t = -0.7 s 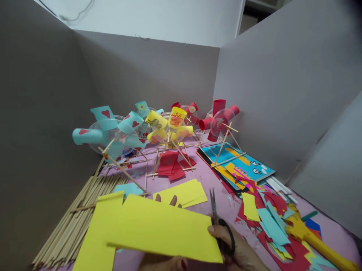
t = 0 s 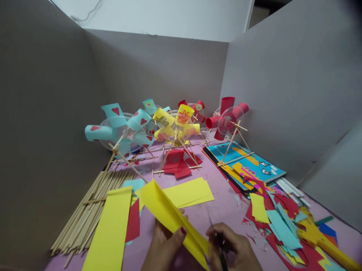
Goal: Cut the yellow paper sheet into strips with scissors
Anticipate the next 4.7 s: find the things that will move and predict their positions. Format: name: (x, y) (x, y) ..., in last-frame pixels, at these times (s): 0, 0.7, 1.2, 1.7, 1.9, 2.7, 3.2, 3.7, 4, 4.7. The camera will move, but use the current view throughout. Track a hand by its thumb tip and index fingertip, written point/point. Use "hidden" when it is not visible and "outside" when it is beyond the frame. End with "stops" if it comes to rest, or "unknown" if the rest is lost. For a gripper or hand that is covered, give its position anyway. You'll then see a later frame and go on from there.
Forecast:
folded yellow paper sheet: (179, 220) (185, 215) (189, 219) (201, 224) (206, 225) (189, 208) (188, 206) (189, 208) (183, 214) (196, 221)
black-handled scissors: (228, 218) (230, 216) (224, 221) (234, 215) (237, 215) (234, 214) (229, 217) (230, 214) (232, 212) (220, 225)

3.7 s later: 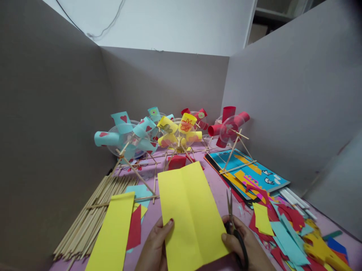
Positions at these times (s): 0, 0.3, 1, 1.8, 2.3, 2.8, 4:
folded yellow paper sheet: (191, 215) (186, 221) (198, 229) (184, 226) (203, 228) (190, 260) (198, 263)
black-handled scissors: (232, 223) (235, 221) (223, 234) (222, 231) (225, 228) stops
left hand: (178, 221)/(179, 208) (180, 224)/(179, 212) (195, 236)/(201, 224) (185, 227)/(184, 215) unknown
right hand: (220, 233)/(221, 226) (226, 223)/(220, 223) (211, 250)/(212, 240) (243, 261)/(219, 225) (218, 237)/(216, 258) outside (209, 254)/(209, 238)

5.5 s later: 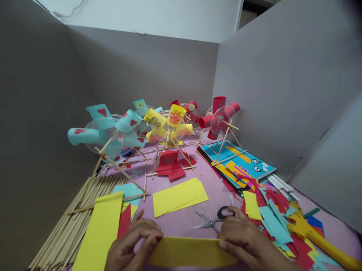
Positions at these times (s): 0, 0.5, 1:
folded yellow paper sheet: (189, 252) (183, 260) (196, 248)
right hand: (218, 244)/(229, 259) outside (231, 224)/(248, 239)

